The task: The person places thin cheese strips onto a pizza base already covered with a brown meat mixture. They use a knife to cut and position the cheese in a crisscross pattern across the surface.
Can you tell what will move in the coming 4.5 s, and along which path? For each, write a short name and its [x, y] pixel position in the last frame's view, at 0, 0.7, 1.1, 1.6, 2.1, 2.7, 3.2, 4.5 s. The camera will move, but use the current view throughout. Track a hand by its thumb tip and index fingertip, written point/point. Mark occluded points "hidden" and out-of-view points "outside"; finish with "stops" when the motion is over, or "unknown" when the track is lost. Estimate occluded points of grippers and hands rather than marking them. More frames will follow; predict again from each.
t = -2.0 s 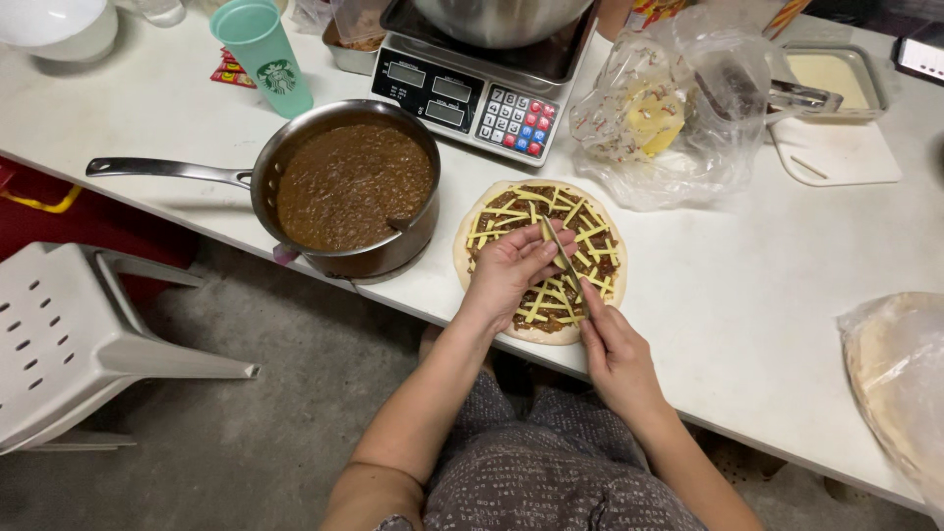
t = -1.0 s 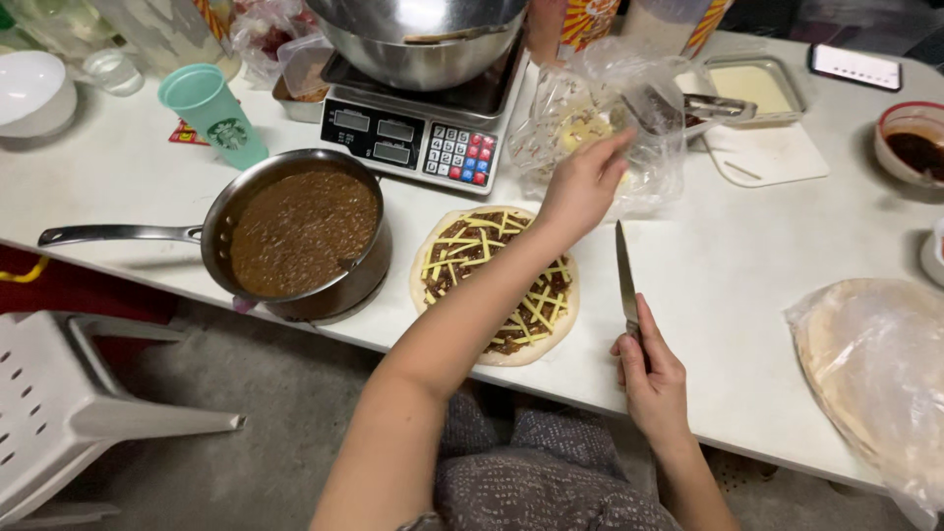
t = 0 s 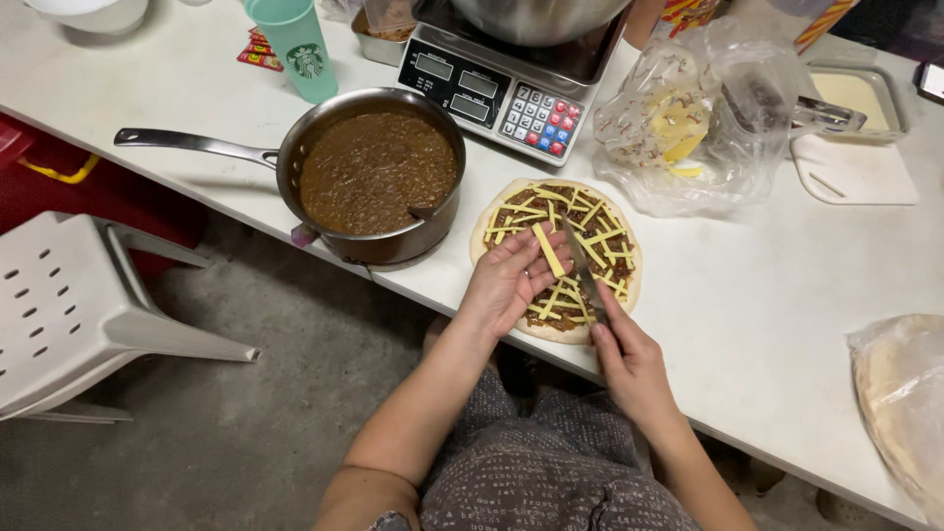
steel kitchen knife: [593, 292] [574, 286] [576, 280] [585, 309] [666, 295] [660, 297] [581, 268] [672, 286]
thin yellow cheese strip: [550, 249] [555, 252] [557, 250] [556, 263] [563, 217] stops
thin yellow cheese strip: [547, 251] [552, 253] [553, 252] [545, 259] [540, 242] [535, 222] [562, 230] [574, 227]
thin yellow cheese strip: [544, 252] hidden hidden [542, 259] [537, 243] [532, 225] [558, 232] hidden
left hand: [534, 241]/[551, 228] [547, 243]/[553, 227] [546, 245]/[553, 227] [546, 244]/[549, 238] [565, 224]/[558, 213] [552, 207]/[555, 213] [555, 223]/[566, 198] [586, 233]/[587, 220]
right hand: [593, 330]/[600, 282] [577, 328]/[578, 284] [585, 321]/[578, 280] [600, 332]/[584, 288] [669, 312]/[668, 270] [660, 315]/[662, 275] [585, 314]/[590, 269] [660, 309]/[681, 270]

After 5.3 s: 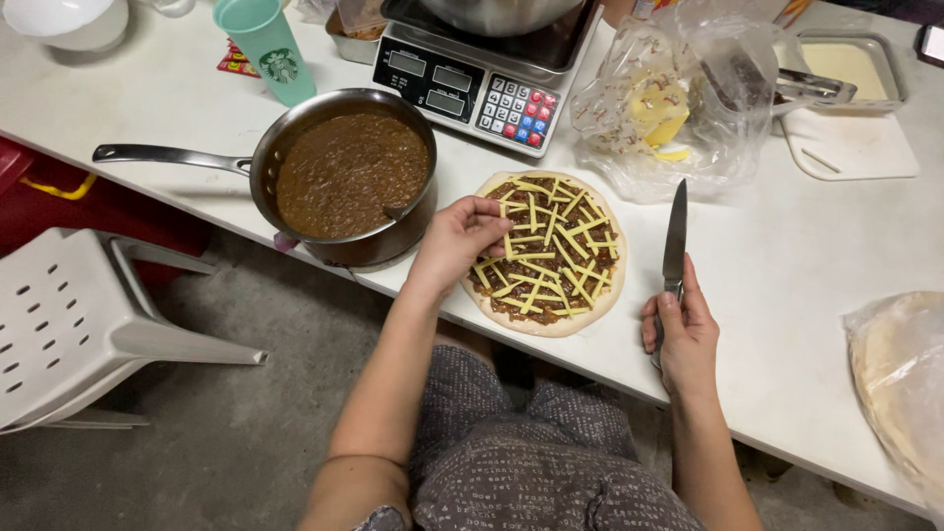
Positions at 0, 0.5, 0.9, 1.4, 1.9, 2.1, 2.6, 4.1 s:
steel kitchen knife: [673, 274] [674, 275] [674, 275] [673, 276] [675, 276] [675, 276] [660, 282] [648, 294]
thin yellow cheese strip: [506, 232] [534, 227] hidden hidden hidden hidden hidden [487, 219]
left hand: [507, 222]/[505, 211] [528, 227]/[530, 214] [515, 223]/[520, 212] [525, 249]/[538, 249] [518, 248]/[537, 242] [519, 248]/[523, 246] [524, 226]/[537, 208] [547, 251]/[545, 245]
right hand: [663, 296]/[683, 256] [664, 296]/[684, 257] [664, 296]/[684, 257] [663, 296]/[683, 256] [665, 296]/[684, 256] [665, 295]/[685, 255] [652, 308]/[666, 264] [655, 314]/[651, 270]

